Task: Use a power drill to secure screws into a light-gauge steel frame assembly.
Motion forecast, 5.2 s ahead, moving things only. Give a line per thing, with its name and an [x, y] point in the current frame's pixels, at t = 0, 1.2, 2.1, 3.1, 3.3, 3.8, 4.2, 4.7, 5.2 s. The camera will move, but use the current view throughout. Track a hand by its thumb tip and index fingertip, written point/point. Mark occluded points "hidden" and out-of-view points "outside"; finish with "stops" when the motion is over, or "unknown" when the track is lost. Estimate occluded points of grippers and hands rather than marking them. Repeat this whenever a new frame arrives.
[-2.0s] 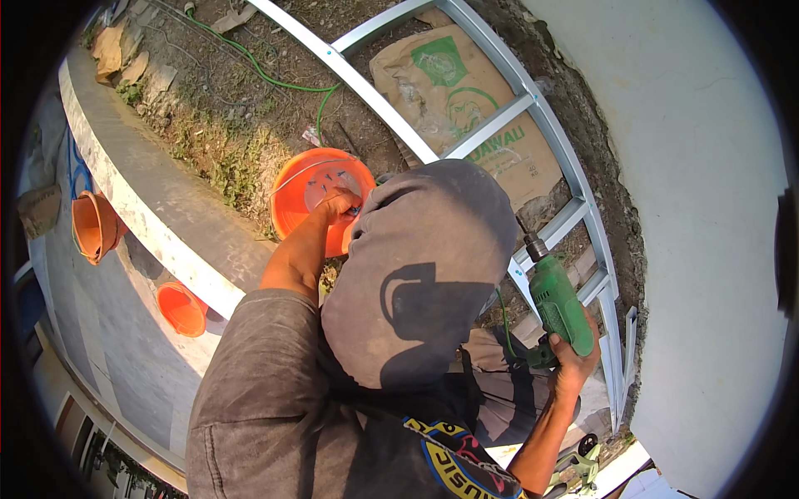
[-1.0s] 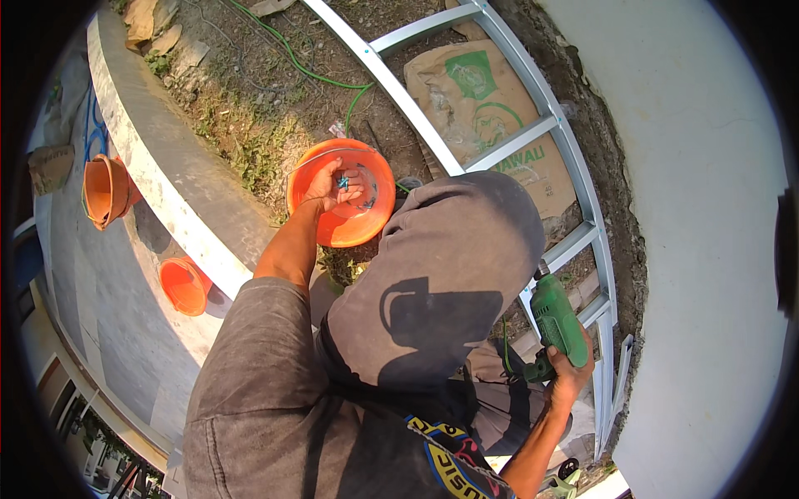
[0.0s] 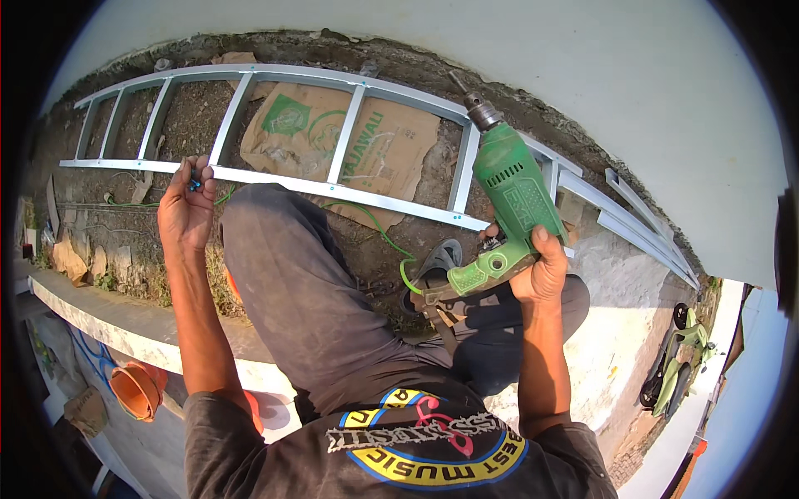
green corded power drill: [514, 190] [471, 222] [446, 213] [354, 183] [347, 184] [346, 182] [325, 175] [310, 185] [319, 179]
handful of small blue screws: [195, 185] [369, 144] [339, 151] [265, 115] [258, 113] [255, 112] hidden hidden hidden
left hand: [182, 167]/[193, 161] [369, 110]/[378, 121] [344, 120]/[352, 125] [252, 93]/[267, 90] [245, 95]/[259, 92] [244, 92]/[258, 91] [231, 87]/[245, 84] [197, 109]/[206, 107] [198, 107]/[211, 103]
right hand: [539, 230]/[516, 194] [482, 260]/[484, 213] [452, 251]/[468, 200] [363, 196]/[364, 169] [355, 197]/[357, 170] [354, 195]/[355, 168] [333, 187]/[336, 169] [322, 193]/[324, 176] [332, 187]/[333, 168]

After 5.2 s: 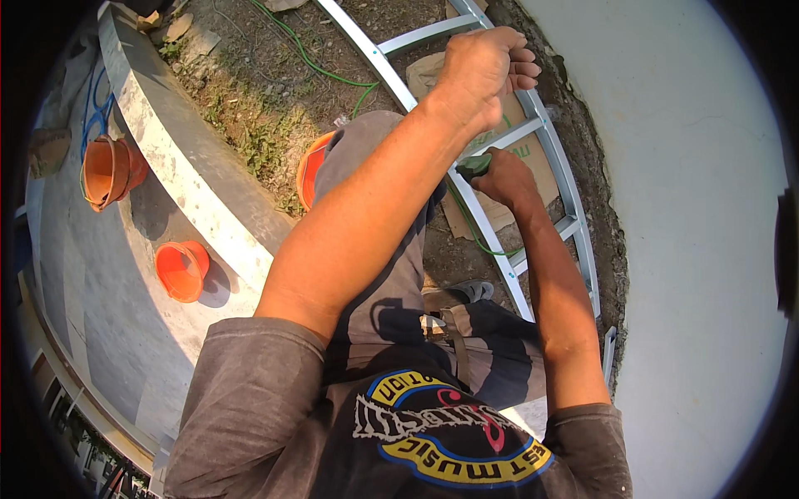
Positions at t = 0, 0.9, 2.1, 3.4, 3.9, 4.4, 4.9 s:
green corded power drill: [473, 165] [476, 168] [480, 174] [608, 261] [599, 298] [624, 274] [607, 244]
handful of small blue screws: hidden [533, 70] [567, 63] [564, 126] [576, 182] [538, 157] hidden
left hand: [518, 36]/[522, 44] [539, 45]/[541, 52] [565, 43]/[557, 52] [587, 107]/[574, 118] [606, 179]/[588, 178] [566, 147]/[554, 157] [466, 139]/[460, 146]
right hand: [479, 182]/[490, 167] [482, 186]/[489, 168] [486, 190]/[491, 172] [604, 293]/[615, 262] [595, 330]/[608, 299] [624, 286]/[626, 277] [609, 248]/[610, 252]

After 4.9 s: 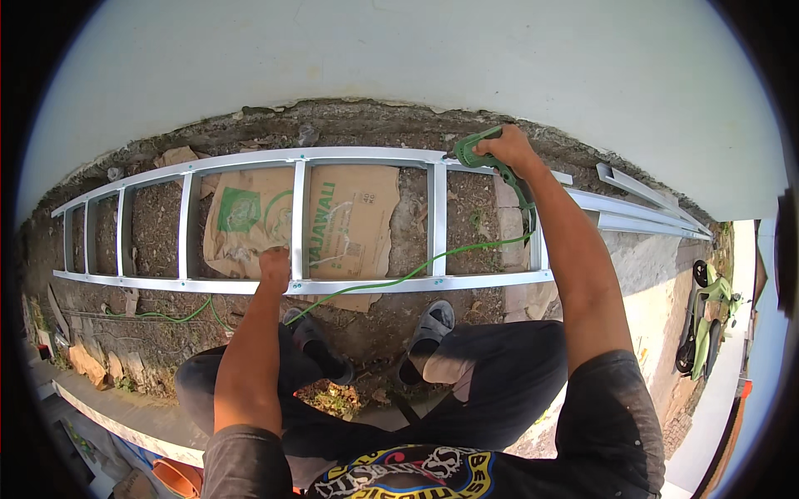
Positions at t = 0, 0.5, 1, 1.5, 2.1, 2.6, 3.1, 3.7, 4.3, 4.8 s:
green corded power drill: [477, 148] [468, 144] [463, 139] [460, 139] [462, 141] [457, 140] [458, 141] [450, 137] [461, 155] [386, 226]
handful of small blue screws: hidden hidden hidden hidden hidden hidden hidden hidden [261, 200] [237, 213]
left hand: [288, 244]/[291, 254] [289, 258]/[286, 260] [298, 256]/[295, 261] [295, 258]/[293, 263] [296, 258]/[293, 263] [297, 257]/[294, 262] [297, 259]/[290, 260] [290, 254]/[283, 256] [256, 185]/[265, 188] [231, 189]/[240, 191]
right hand: [482, 149]/[490, 148] [473, 145]/[481, 145] [463, 140]/[475, 142] [465, 140]/[477, 143] [468, 142]/[479, 143] [466, 145]/[475, 144] [466, 143]/[476, 142] [466, 144]/[475, 138] [479, 168]/[474, 148] [421, 269]/[412, 205]

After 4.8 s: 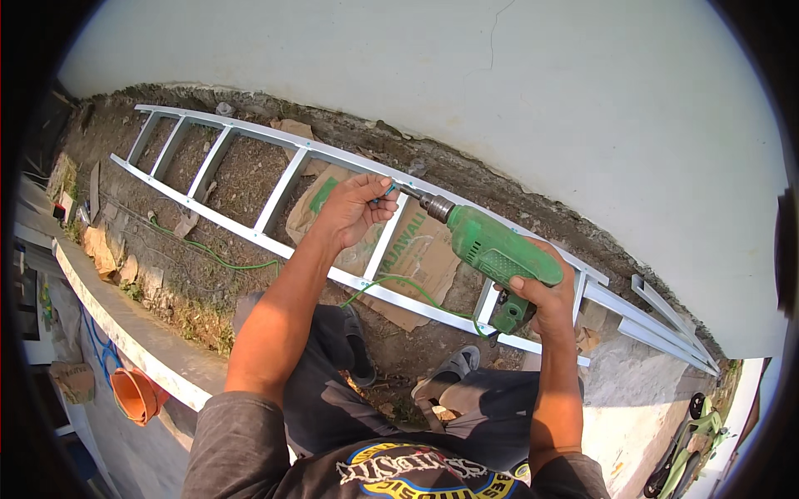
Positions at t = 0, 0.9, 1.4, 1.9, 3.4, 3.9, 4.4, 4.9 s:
green corded power drill: [499, 249] [497, 242] [440, 174] [431, 170] [410, 158] [422, 164] stops
handful of small blue screws: [380, 198] [350, 195] hidden hidden hidden hidden hidden hidden
left hand: [386, 179]/[389, 184] [366, 161]/[370, 182] [308, 245]/[303, 263] [316, 259]/[307, 268] stops
right hand: [515, 282]/[517, 243] [517, 265]/[513, 230] [443, 176]/[452, 170] [431, 173]/[440, 167] [414, 151]/[424, 148] [424, 164]/[436, 162] stops

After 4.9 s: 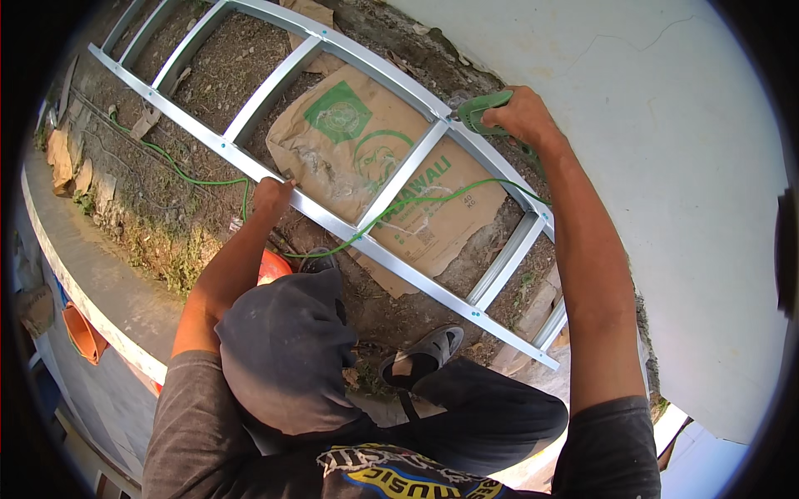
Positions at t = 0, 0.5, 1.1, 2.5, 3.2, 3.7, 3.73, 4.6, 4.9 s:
green corded power drill: [483, 112] [473, 111] [472, 103] [538, 415] [537, 404] [506, 320] [503, 306] [462, 286] [478, 297]
handful of small blue screws: hidden hidden hidden [491, 264] [501, 282] hidden hidden hidden hidden
ladder-shaped steel frame: [271, 89] [271, 89] [271, 89] [271, 89] [271, 89] [271, 89] [271, 89] [267, 88] [231, 68]
left hand: [294, 181]/[283, 194] [294, 183]/[282, 195] [296, 182]/[283, 191] [490, 251]/[491, 257] [520, 277]/[495, 286] [537, 264]/[519, 264] [533, 256]/[515, 259] [485, 243]/[469, 237] [502, 262]/[482, 244]
right hand: [490, 117]/[501, 119] [483, 117]/[494, 115] [490, 115]/[493, 101] [533, 442]/[551, 405] [539, 432]/[550, 395] [563, 379]/[535, 301] [576, 369]/[533, 291] [486, 267]/[494, 264] [458, 250]/[469, 245]

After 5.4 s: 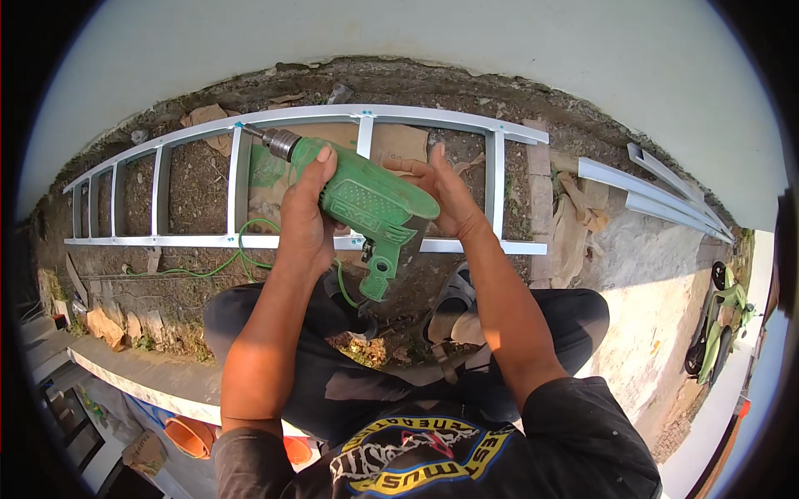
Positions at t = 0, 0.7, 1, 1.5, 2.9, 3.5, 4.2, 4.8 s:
green corded power drill: [368, 200] [545, 198] [561, 248] [527, 263] [520, 261] [521, 261] [520, 261] [532, 252]
left hand: [331, 146]/[351, 158] [425, 186]/[433, 183] [404, 182]/[411, 182] [389, 185]/[399, 186] [422, 188]/[418, 184] [421, 192]/[421, 184] [417, 193]/[416, 183] [401, 173]/[401, 172]
right hand: [436, 147]/[388, 164] [556, 229]/[557, 187] [565, 266]/[566, 241] [540, 281]/[541, 261] [529, 279]/[532, 259] [529, 282]/[532, 262] [531, 280]/[535, 259] [549, 267]/[540, 239]

